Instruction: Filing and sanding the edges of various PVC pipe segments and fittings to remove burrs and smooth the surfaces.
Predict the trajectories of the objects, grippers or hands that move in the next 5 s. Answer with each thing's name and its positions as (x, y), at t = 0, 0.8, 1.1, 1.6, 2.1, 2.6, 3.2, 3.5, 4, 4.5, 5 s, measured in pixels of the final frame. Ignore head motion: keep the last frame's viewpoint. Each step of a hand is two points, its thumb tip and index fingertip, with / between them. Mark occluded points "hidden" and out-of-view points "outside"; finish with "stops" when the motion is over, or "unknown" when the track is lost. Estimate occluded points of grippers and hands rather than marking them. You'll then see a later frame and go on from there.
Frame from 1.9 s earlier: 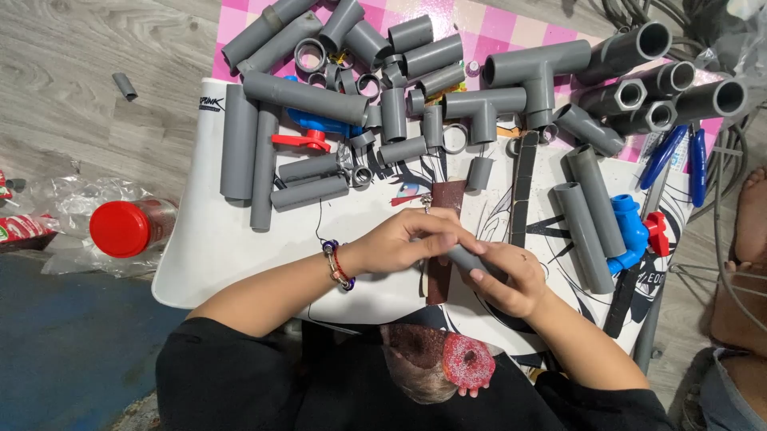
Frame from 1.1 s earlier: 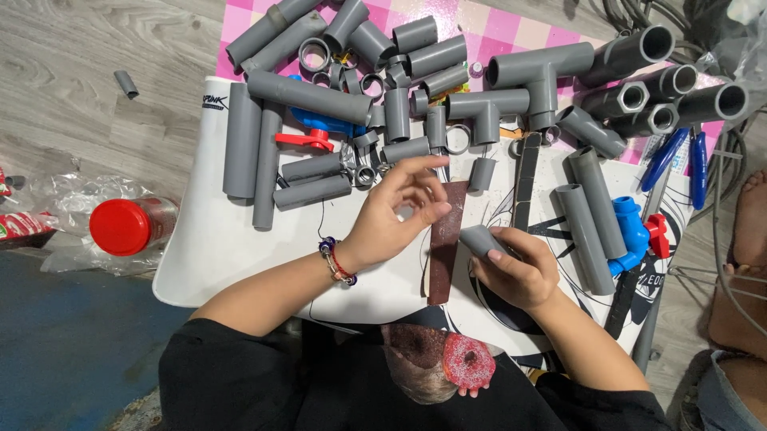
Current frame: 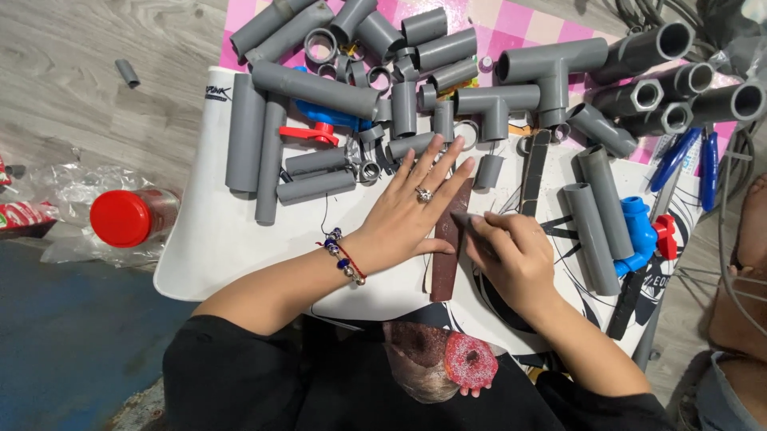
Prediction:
short gray PVC pipe with angled end: (477, 235) (474, 230) (471, 225) (472, 229) (473, 239) (473, 240) (471, 237) (507, 238) (489, 243) stops
left hand: (446, 248)/(473, 158) (447, 253)/(469, 155) (447, 251)/(472, 157) (447, 252)/(473, 159) (448, 251)/(474, 159) (448, 249)/(473, 157) (445, 249)/(474, 162) (463, 253)/(475, 162) (474, 248)/(493, 225) (476, 245)/(493, 220) (468, 229)/(489, 218)
right hand: (472, 227)/(476, 221) (469, 225)/(478, 220) (471, 220)/(475, 216) (471, 223)/(476, 221) (469, 234)/(472, 230) (469, 231)/(473, 230) (460, 229)/(464, 226) (490, 233)/(501, 215) (482, 246)/(489, 223) (482, 244)/(490, 218) (479, 246)/(492, 217)

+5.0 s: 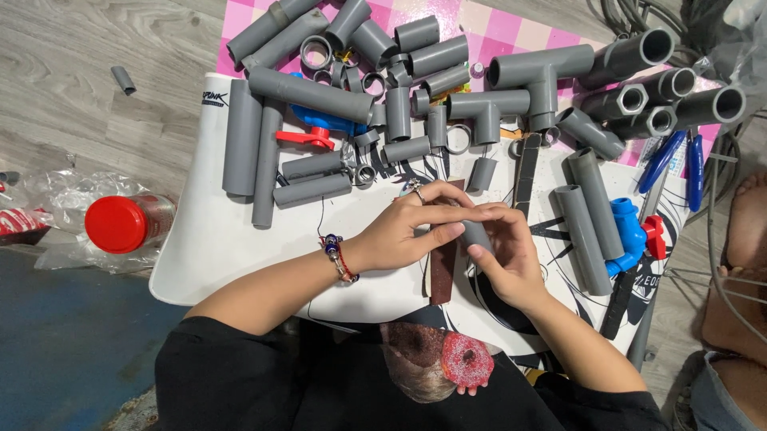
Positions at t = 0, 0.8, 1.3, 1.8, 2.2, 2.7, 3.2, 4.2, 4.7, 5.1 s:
short gray PVC pipe with angled end: (476, 239) (466, 245) (469, 252) (475, 247) (479, 225) (472, 235) (454, 219) (460, 233) (457, 222) (461, 231)
left hand: (459, 228)/(479, 217) (459, 227)/(473, 228) (459, 239)/(471, 235) (459, 235)/(479, 218) (441, 203)/(456, 188) (443, 246)/(444, 174) stops
right hand: (471, 246)/(483, 217) (473, 256)/(471, 229) (460, 262)/(465, 236) (486, 258)/(485, 232) (475, 236)/(497, 196) (470, 242)/(460, 226) (473, 227)/(446, 217) (477, 231)/(454, 229) (486, 232)/(453, 220) (490, 235)/(454, 226)

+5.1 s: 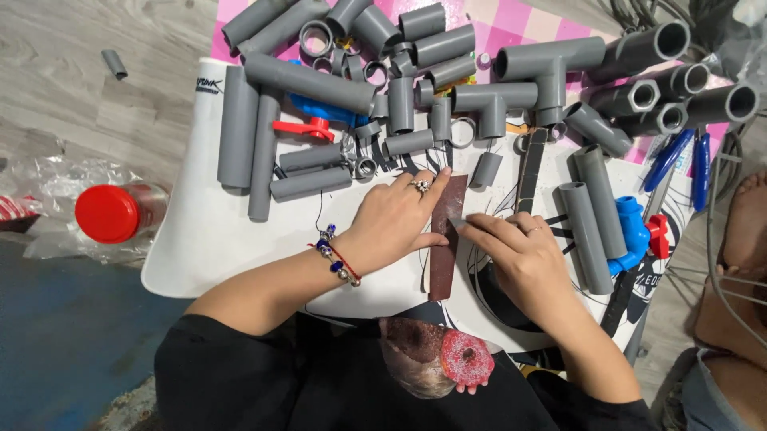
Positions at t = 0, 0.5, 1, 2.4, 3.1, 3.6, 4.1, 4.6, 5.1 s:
short gray PVC pipe with angled end: (465, 230) (464, 233) (463, 229) (488, 246) (489, 260) (495, 262) (486, 270) stops
left hand: (442, 242)/(445, 169) (441, 241)/(446, 169) (439, 242)/(447, 169) (468, 277)/(493, 221) (460, 260)/(489, 245) (463, 258)/(492, 221) (469, 261)/(476, 235) (467, 260)/(475, 234) (461, 268)/(487, 232)
right hand: (494, 235)/(459, 225) (488, 239)/(458, 230) (475, 236)/(456, 228) (513, 254)/(492, 225) (521, 247)/(476, 240) (521, 239)/(471, 219) (510, 246)/(460, 222) (521, 239)/(467, 239) (519, 239)/(466, 239)

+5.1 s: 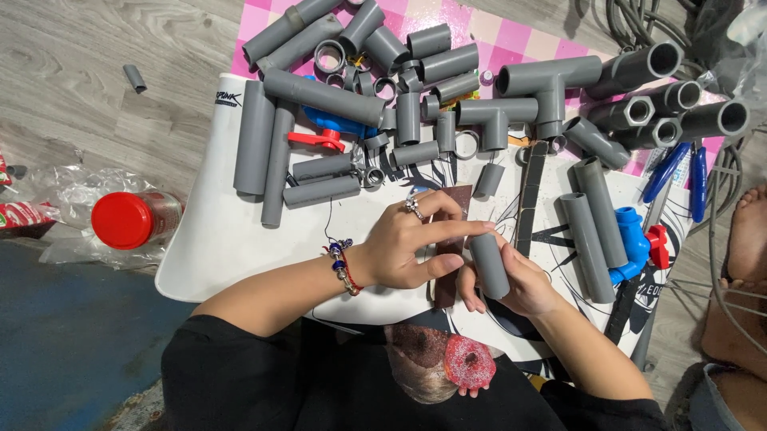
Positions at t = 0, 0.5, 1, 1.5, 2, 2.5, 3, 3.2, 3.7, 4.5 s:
short gray PVC pipe with angled end: (489, 266) (490, 262) (488, 265) (490, 264) (491, 260) (505, 234) (480, 232) (475, 241) (473, 246) (474, 249)
left hand: (460, 263)/(485, 230) (473, 290)/(500, 241) (464, 272)/(486, 211) (457, 280)/(481, 226) (461, 277)/(481, 225) (472, 247)/(466, 202) (453, 266)/(459, 184) (450, 263)/(459, 182) stops
right hand: (516, 239)/(466, 239) (516, 241)/(467, 233) (513, 244)/(467, 242) (515, 241)/(467, 236) (515, 237)/(469, 230) (483, 233)/(510, 213) (469, 225)/(484, 218) (463, 236)/(481, 229) (460, 241)/(476, 237) (462, 244)/(474, 241)

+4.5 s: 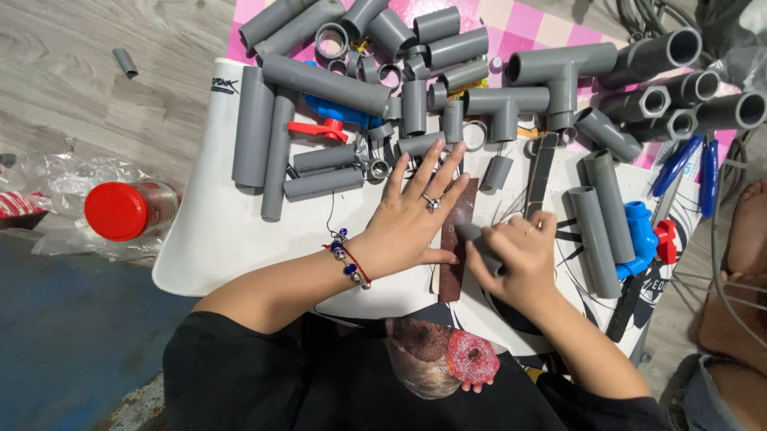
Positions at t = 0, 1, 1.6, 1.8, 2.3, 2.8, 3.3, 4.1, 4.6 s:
short gray PVC pipe with angled end: (479, 245) (477, 230) (504, 226) (503, 230) (491, 234) (486, 231) (481, 226) (472, 216) (477, 219)
right hand: (467, 241)/(480, 238) (467, 231)/(484, 223) (493, 231)/(509, 200) (491, 238)/(508, 210) (490, 236)/(486, 217) (495, 225)/(476, 220) (490, 220)/(473, 215) (482, 215)/(470, 211) (486, 213)/(474, 212)

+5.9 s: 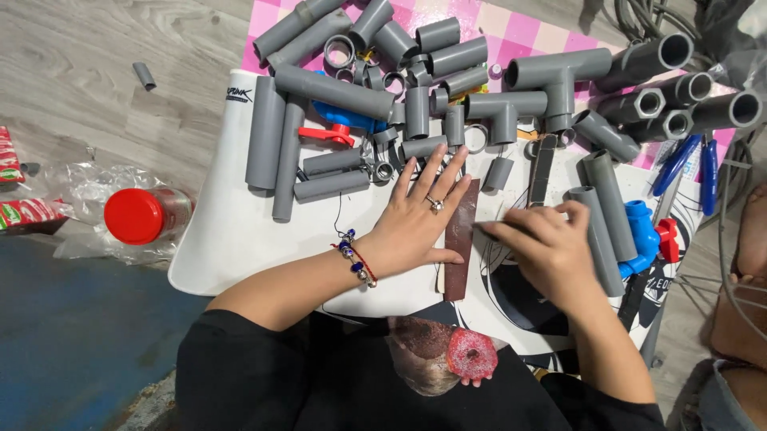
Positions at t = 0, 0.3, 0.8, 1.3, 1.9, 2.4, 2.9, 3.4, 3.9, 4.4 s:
short gray PVC pipe with angled end: (491, 231) (512, 223) (562, 211) (560, 210) (563, 212) (563, 211) (558, 207) (554, 201) (548, 196) (546, 189)
reddish-brown sandpaper strip: (459, 239) (459, 239) (459, 239) (453, 239) (451, 224) (423, 208) (93, 92) (68, 43) (145, 100) (168, 122)
left hand: (459, 262)/(467, 178) (468, 273)/(480, 177) (468, 216)/(444, 206) (482, 290)/(462, 221) (426, 266)/(444, 218) (417, 251)/(413, 204) (152, 143)/(5, 94) (51, 60)/(56, 55) (120, 92)/(117, 94) (142, 124)/(146, 127)
right hand: (501, 227)/(489, 223) (522, 223)/(509, 212) (547, 205)/(565, 179) (539, 203)/(562, 182) (543, 203)/(566, 182) (542, 202)/(565, 181) (541, 206)/(558, 183) (539, 201)/(555, 178) (534, 198)/(548, 176) (533, 191)/(546, 168)

